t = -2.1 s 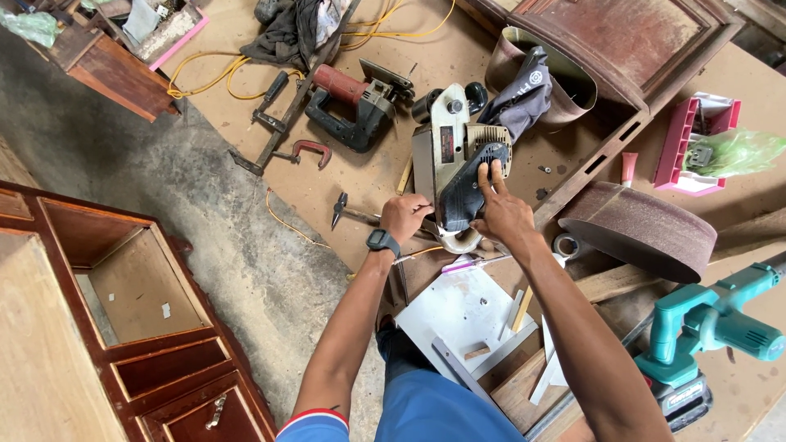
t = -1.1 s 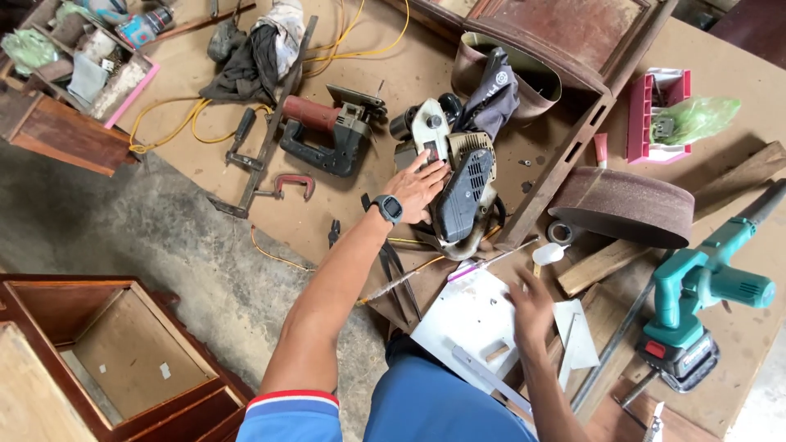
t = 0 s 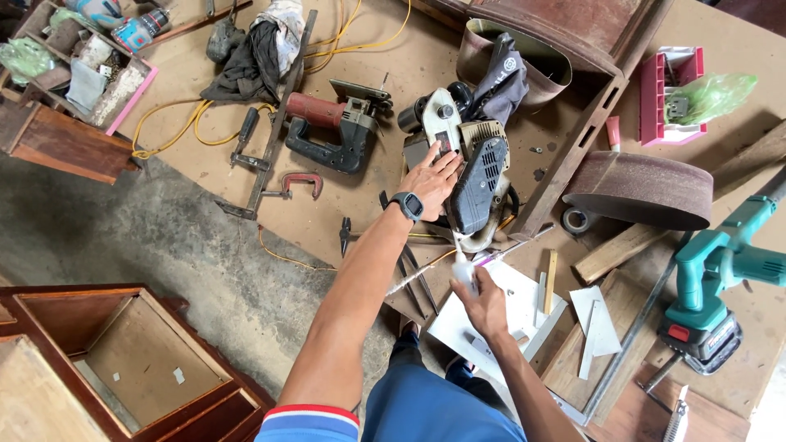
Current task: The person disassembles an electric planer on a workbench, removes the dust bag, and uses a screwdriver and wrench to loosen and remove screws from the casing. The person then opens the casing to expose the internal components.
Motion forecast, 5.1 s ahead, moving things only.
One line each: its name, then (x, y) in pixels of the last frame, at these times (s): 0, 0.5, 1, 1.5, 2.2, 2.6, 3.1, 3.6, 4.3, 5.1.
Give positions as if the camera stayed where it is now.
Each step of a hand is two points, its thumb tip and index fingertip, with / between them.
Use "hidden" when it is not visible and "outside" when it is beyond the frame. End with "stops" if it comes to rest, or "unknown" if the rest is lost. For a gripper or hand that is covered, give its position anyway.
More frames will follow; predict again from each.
small white glue bottle: (464, 270) (462, 252) (465, 250) (466, 249) (467, 243) (466, 241) (466, 242) (469, 247) (532, 309) (569, 262)
left hand: (439, 208)/(456, 172) (439, 209)/(456, 170) (438, 206)/(455, 171) (439, 200)/(456, 173) (442, 193)/(457, 171) (443, 191)/(456, 173) (445, 189)/(457, 173) (445, 189)/(457, 173) (437, 210)/(454, 172) (440, 214)/(450, 174)
right hand: (448, 283)/(463, 274) (446, 262)/(464, 260) (448, 260)/(466, 256) (450, 256)/(469, 251) (452, 253)/(472, 245) (450, 253)/(471, 243) (453, 251)/(472, 242) (452, 254)/(472, 247) (518, 311)/(538, 308) (551, 261)/(577, 265)

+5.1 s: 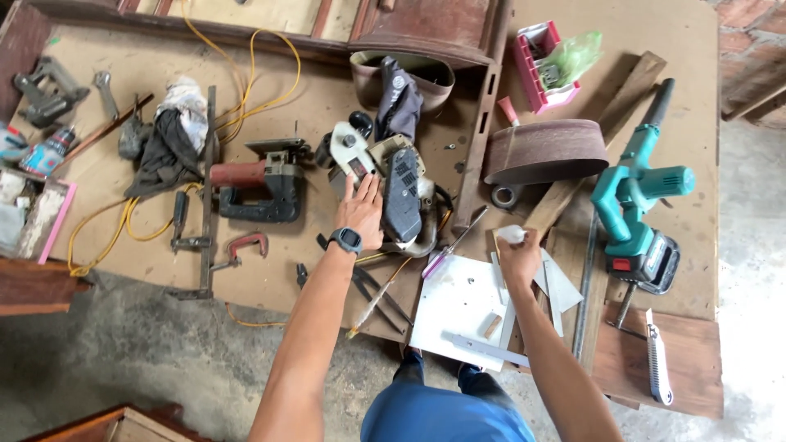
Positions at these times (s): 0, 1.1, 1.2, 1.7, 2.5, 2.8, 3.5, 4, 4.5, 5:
small white glue bottle: (512, 235) (535, 194) stops
left hand: (381, 231)/(378, 192) (377, 215)/(382, 190) (378, 221)/(380, 192) (379, 217)/(381, 190) (378, 201)/(380, 188) (376, 203)/(380, 192) (372, 208)/(378, 194) (359, 230)/(370, 190) (338, 175)/(325, 145) (344, 172)/(349, 153)
right hand: (497, 239)/(520, 235) (520, 207)/(548, 190) (527, 212)/(563, 195) (412, 247)/(428, 201) (394, 234)/(408, 196) (385, 234)/(411, 196) (384, 230)/(407, 195) stops

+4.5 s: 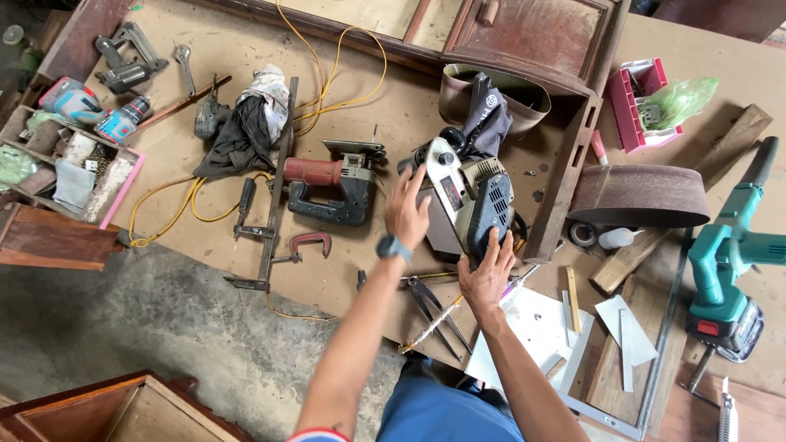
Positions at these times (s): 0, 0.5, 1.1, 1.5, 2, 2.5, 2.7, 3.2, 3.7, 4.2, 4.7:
small white glue bottle: (617, 238) (617, 238) (617, 238) (617, 238) (617, 238) (618, 238) (623, 235) (519, 235) (464, 222) (458, 218) (456, 216)
left hand: (427, 193)/(424, 162) (425, 188)/(435, 169) (430, 187)/(437, 168) (431, 187)/(438, 170) (432, 187)/(438, 171) (428, 179)/(434, 170) (425, 173)/(435, 168) (430, 185)/(431, 174) (433, 183)/(432, 174) stops
right hand: (465, 260)/(495, 229) (463, 258)/(495, 229) (464, 259)/(495, 229) (465, 259)/(495, 229) (473, 267)/(514, 236) (613, 229)/(638, 238) (604, 233)/(634, 230) (509, 246)/(526, 229) (451, 232)/(472, 216) (441, 229)/(467, 214) (442, 226)/(465, 213)

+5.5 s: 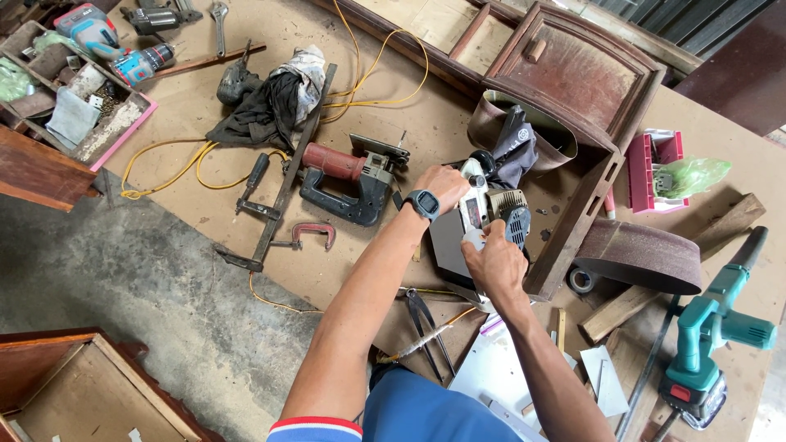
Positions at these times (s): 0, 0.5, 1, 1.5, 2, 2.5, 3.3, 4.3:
small white glue bottle: (474, 239) (479, 247) (606, 309) (611, 291) stops
right hand: (463, 245)/(483, 237) (460, 255)/(484, 244) (589, 302)/(618, 314) (596, 287)/(635, 295) (613, 320)/(643, 307) (464, 279)/(518, 267) stops

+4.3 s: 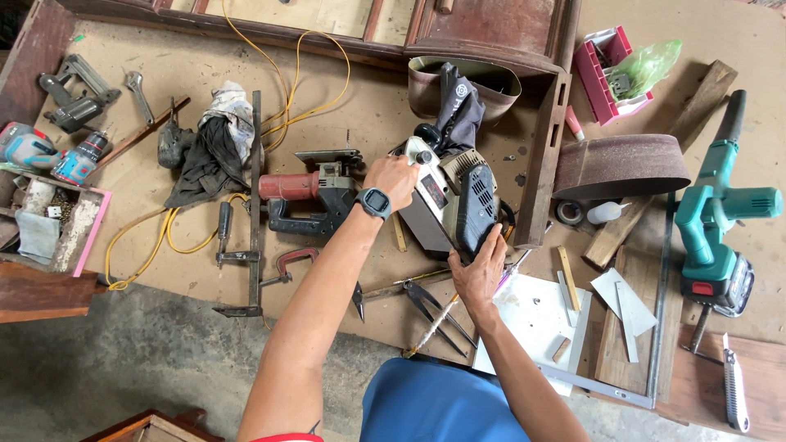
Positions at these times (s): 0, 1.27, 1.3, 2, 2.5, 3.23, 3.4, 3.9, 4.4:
belt sander with dust bag: (450, 196) (444, 197) (443, 198) (433, 210) (433, 248) (436, 258) (437, 264) (442, 258) (450, 258)
long black pincers: (435, 316) (435, 316) (435, 316) (435, 316) (435, 316) (435, 316) (435, 316) (435, 316) (452, 330)
left hand: (413, 181)/(410, 176) (405, 210)/(411, 210) (404, 208)/(412, 207) (395, 209)/(375, 216) (396, 273)/(399, 283) (402, 268)/(385, 272) (409, 276)/(392, 271) (438, 295)/(411, 275) (450, 315)/(435, 315)
right hand: (452, 253)/(501, 223) (445, 216)/(503, 186) (445, 217)/(503, 186) (446, 227)/(475, 205) (452, 276)/(481, 233) (458, 275)/(483, 239) (461, 278)/(487, 238) (528, 288)/(546, 264) (613, 340)/(618, 324)

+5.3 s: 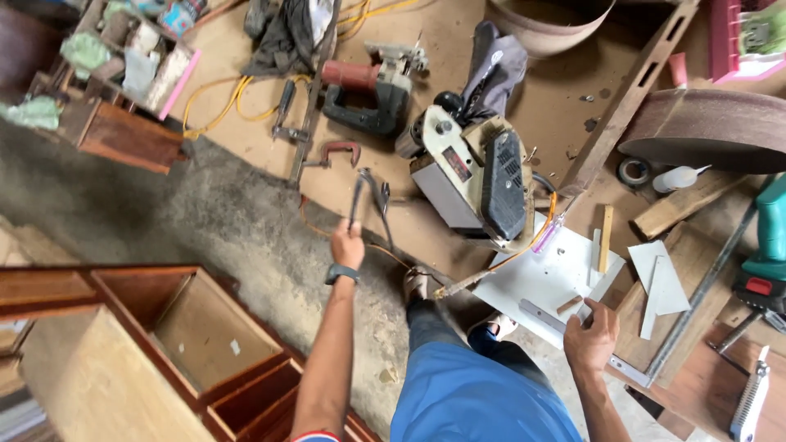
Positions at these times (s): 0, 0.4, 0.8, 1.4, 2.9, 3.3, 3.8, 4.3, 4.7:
long black pincers: (368, 206) (352, 167) (353, 166) (347, 176) stops
white utility knife: (750, 399) (750, 399) (758, 385) (456, 310) (439, 227) (431, 219) (431, 218) (411, 221) (410, 222)
left hand: (355, 223)/(356, 226) (332, 173)/(333, 170) (339, 174)/(340, 162) (448, 208)/(522, 198) (453, 206)/(532, 212) (451, 204)/(528, 212) (466, 206)/(530, 211) stops
right hand: (579, 318)/(585, 301) (606, 351)/(632, 343) (718, 388)/(766, 408) (484, 315)/(471, 297) (446, 220)/(475, 229) (440, 214)/(464, 221) (431, 214)/(453, 221) (436, 231)/(441, 228) (440, 224)/(447, 230)

